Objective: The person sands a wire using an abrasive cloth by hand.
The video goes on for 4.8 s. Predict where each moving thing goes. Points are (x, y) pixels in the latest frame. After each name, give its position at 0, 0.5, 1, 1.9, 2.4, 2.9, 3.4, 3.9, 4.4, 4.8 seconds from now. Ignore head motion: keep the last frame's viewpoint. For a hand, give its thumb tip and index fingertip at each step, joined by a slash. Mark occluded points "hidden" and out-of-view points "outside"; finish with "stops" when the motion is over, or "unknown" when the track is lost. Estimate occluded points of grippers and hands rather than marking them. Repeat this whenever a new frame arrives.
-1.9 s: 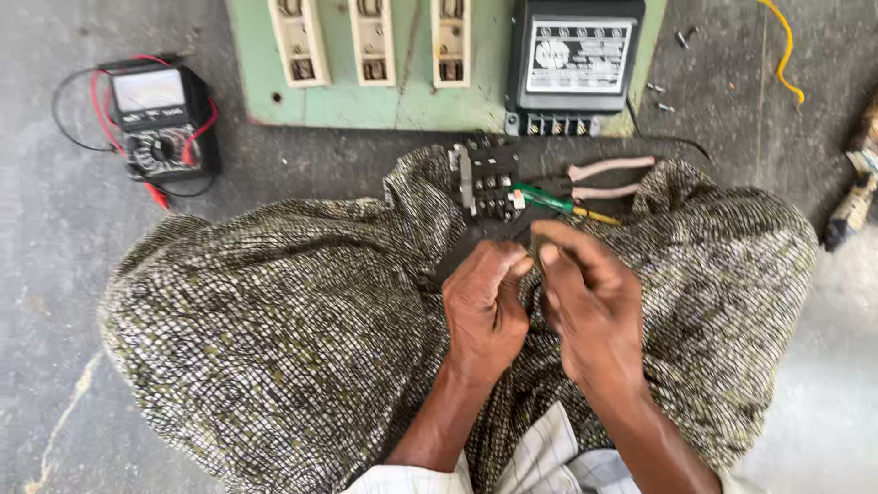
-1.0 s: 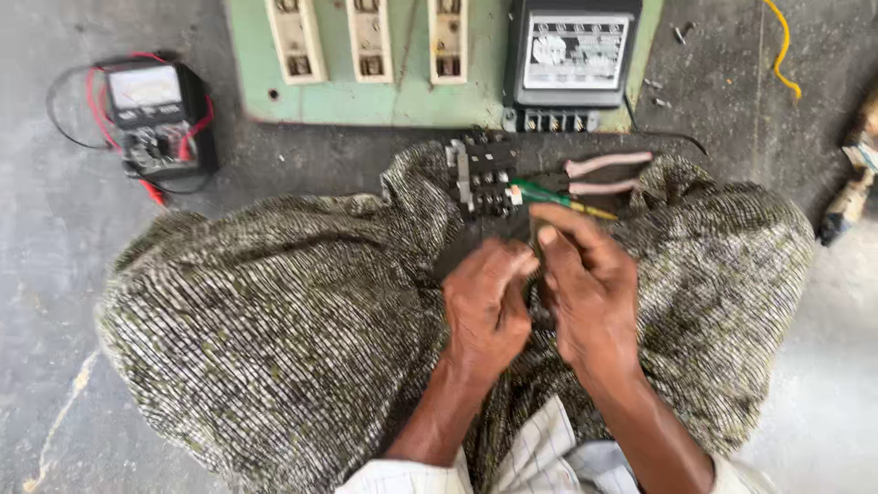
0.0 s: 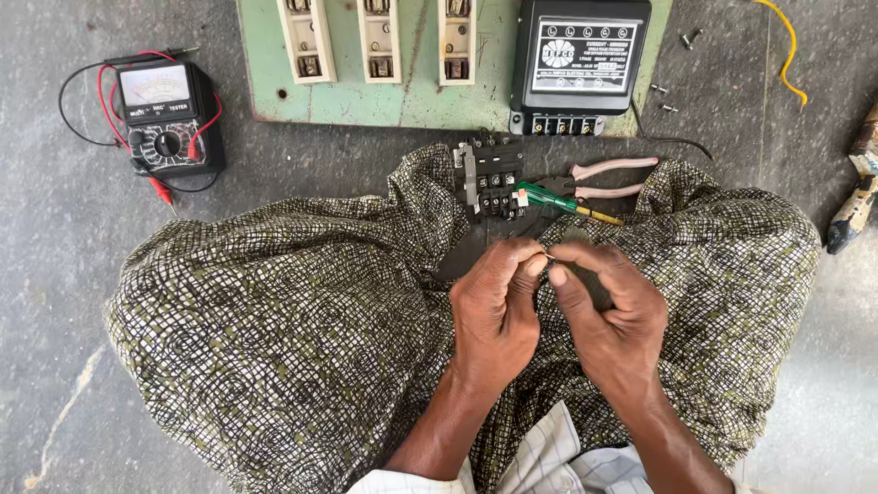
grey-green abrasive cloth: (589, 283) (607, 272) (592, 271) (562, 253) (561, 269) (557, 277) (554, 251) (547, 250) (556, 249) (559, 267)
bent black wire with stripped ends: (547, 255) (554, 253) (537, 279) (536, 284) (536, 302) (529, 315) (530, 314) (533, 309) (538, 298) (538, 302)
left hand: (540, 256)/(541, 246) (523, 277)/(539, 245) (528, 270)/(540, 245) (512, 272)/(527, 256) (515, 286)/(524, 263) (512, 293)/(522, 262) (514, 298)/(526, 266) (509, 298)/(519, 267) (513, 298)/(524, 264) (523, 295)/(528, 264)
right hand: (561, 271)/(560, 250) (567, 260)/(565, 246) (556, 263)/(547, 252) (546, 261)/(547, 215) (547, 268)/(539, 226) (540, 275)/(533, 234) (544, 263)/(539, 224) (540, 258)/(532, 221) (545, 259)/(537, 220) (546, 267)/(538, 229)

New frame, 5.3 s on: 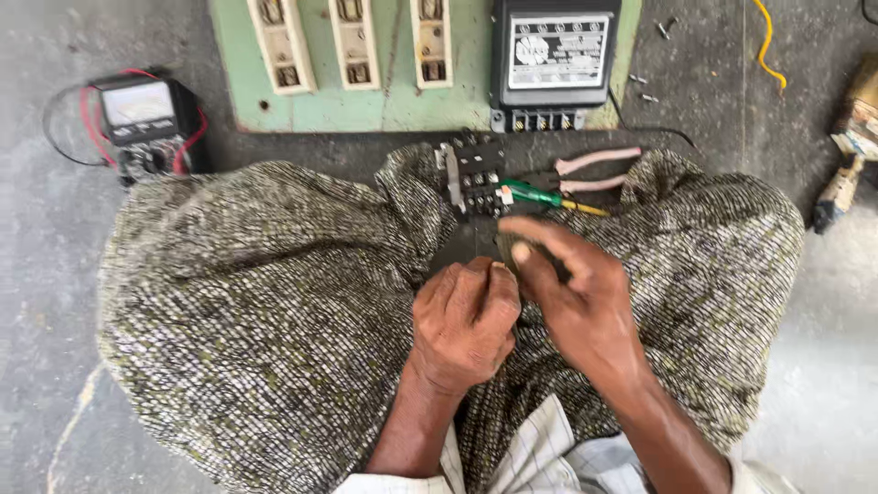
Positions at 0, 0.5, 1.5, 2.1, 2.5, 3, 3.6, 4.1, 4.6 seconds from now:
grey-green abrasive cloth: (519, 248) (551, 257) (526, 258) (518, 272) (515, 259) (515, 263) (543, 228) (501, 258) (492, 240)
bent black wire with stripped ends: (517, 295) (508, 319) (509, 286) (498, 294) (516, 301) (521, 294) (500, 301) (507, 282) (508, 272)
left hand: (508, 304)/(505, 276) (488, 296)/(497, 269) (491, 261)/(485, 266) (485, 259)/(489, 255) (480, 268)/(480, 263) (476, 256)/(476, 253) (464, 254)/(474, 265) (462, 239)/(469, 271) (459, 240)/(468, 272)
right hand: (525, 259)/(512, 234) (550, 255)/(537, 238) (516, 282)/(517, 230) (507, 283)/(496, 242) (508, 279)/(501, 234) (504, 275)/(500, 232) (544, 247)/(538, 219) (503, 275)/(503, 238) (485, 247)/(486, 219)

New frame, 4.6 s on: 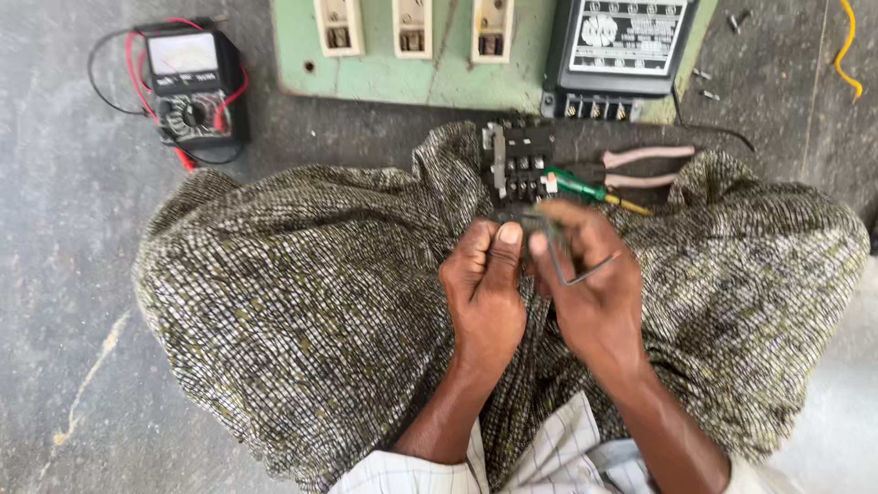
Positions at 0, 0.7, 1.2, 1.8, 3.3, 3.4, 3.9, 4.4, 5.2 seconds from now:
grey-green abrasive cloth: (540, 229) (546, 241) (537, 241) (541, 229) (548, 239) (546, 221) (553, 228) (566, 253) (572, 216)
bent black wire with stripped ends: (556, 263) (563, 264) (547, 243) (553, 233) (546, 294) (575, 278) (588, 277) (538, 268) (548, 242)
left hand: (507, 226)/(512, 259) (516, 220)/(518, 254) (508, 221)/(505, 259) (507, 223)/(510, 260) (519, 236)/(516, 253) (521, 242)/(515, 260) (525, 239)/(521, 251) (510, 229)/(512, 264) (542, 244)/(545, 236)
right hand: (533, 236)/(536, 206) (542, 244)/(545, 213) (537, 244)/(542, 211) (543, 237)/(548, 209) (549, 242)/(551, 215) (548, 244)/(550, 218) (550, 250)/(544, 223) (560, 261)/(555, 241) (557, 251)/(551, 239)

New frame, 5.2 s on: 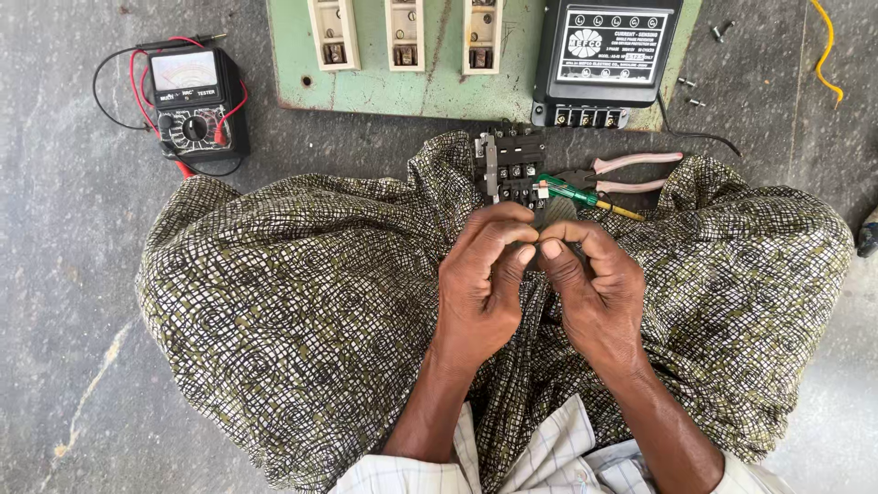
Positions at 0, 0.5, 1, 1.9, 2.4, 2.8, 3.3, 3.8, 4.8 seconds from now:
grey-green abrasive cloth: (560, 215) (564, 213) (575, 233) (576, 238) (554, 246) (545, 239) (561, 241) (544, 231) (543, 227)
bent black wire with stripped ends: (536, 240) (537, 243) (530, 239) (550, 197) (514, 210) (518, 201) (510, 187) (524, 238) (527, 240)
left hand: (530, 242)/(533, 234) (531, 250)/(540, 246) (526, 242)/(534, 236) (518, 259)/(523, 247) (513, 264)/(526, 251) (519, 260)/(525, 254) (527, 248)/(528, 245) stops
right hand: (546, 249)/(540, 238) (542, 251)/(546, 240) (578, 253)/(582, 202) (575, 255)/(564, 224) (555, 249)/(545, 221) (559, 253)/(545, 229) (570, 249)/(561, 216) (550, 244)/(542, 216) (556, 246)/(547, 223)

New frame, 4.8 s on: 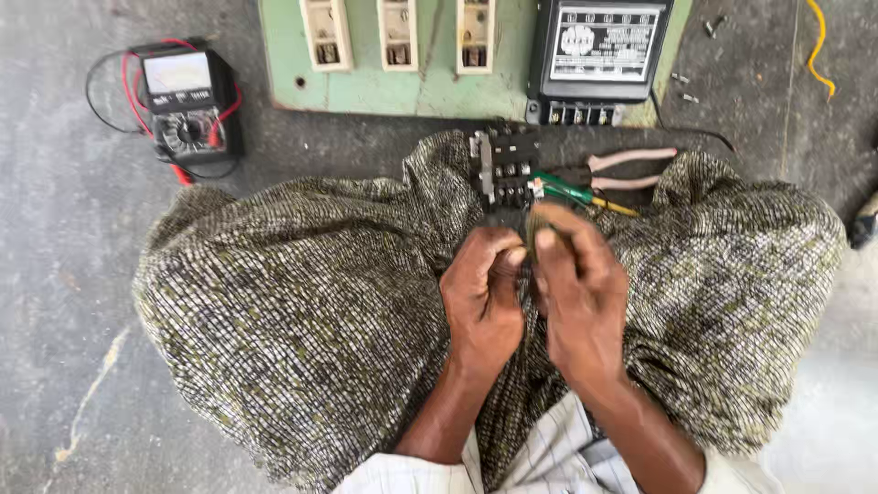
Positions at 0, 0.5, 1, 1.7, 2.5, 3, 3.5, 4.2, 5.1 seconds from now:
grey-green abrasive cloth: (539, 231) (590, 232) (592, 186) (571, 205) (539, 224) (533, 214) (532, 202) (539, 231) (539, 235)
bent black wire with stripped ends: (524, 244) (526, 250) (532, 270) (497, 235) (487, 247) (483, 248) (477, 250) (484, 252) (508, 315)
left hand: (522, 253)/(522, 251) (520, 255)/(521, 253) (520, 259)/(521, 252) (511, 229)/(521, 222) (517, 235)/(520, 243) (509, 240)/(516, 250) (505, 240)/(509, 249) (502, 231)/(509, 246) (505, 238)/(514, 245)
right hand: (552, 250)/(544, 227) (598, 233)/(595, 211) (592, 207)/(583, 201) (570, 221)/(575, 173) (536, 227)/(530, 194) (535, 230)/(532, 201) (532, 221)/(529, 195) (534, 235)/(536, 200) (537, 233)/(540, 202)

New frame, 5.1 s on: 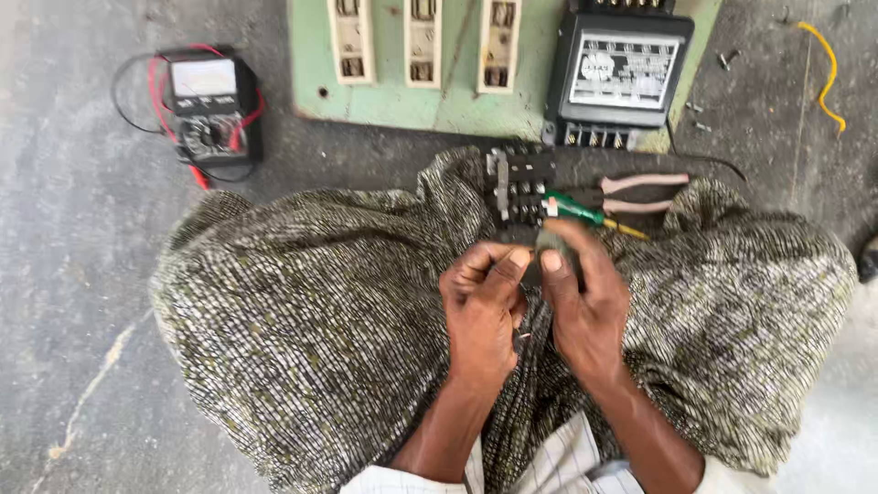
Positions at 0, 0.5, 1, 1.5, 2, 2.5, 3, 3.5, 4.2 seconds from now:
grey-green abrasive cloth: (551, 248) (547, 239) (579, 243) (551, 227) (551, 237) (572, 232) (570, 228) (584, 246) (557, 245)
bent black wire with stripped ends: (519, 327) (493, 271) (530, 250) (536, 257) (538, 260) (547, 257) (531, 255) (485, 250) (488, 259)
left hand: (519, 250)/(527, 258) (523, 252)/(530, 262) (525, 258)/(531, 263) (529, 264)/(528, 271) (532, 261)/(531, 268) (543, 259)/(543, 259) (517, 245)/(525, 278) (517, 245)/(511, 281) (523, 254)/(512, 294)
right hand: (550, 246)/(553, 216) (545, 246)/(544, 213) (584, 256)/(575, 225) (558, 244)/(553, 216) (556, 243)/(549, 217) (564, 266)/(553, 261) (559, 265)/(550, 255) (586, 264)/(587, 211) (551, 262)/(550, 225)

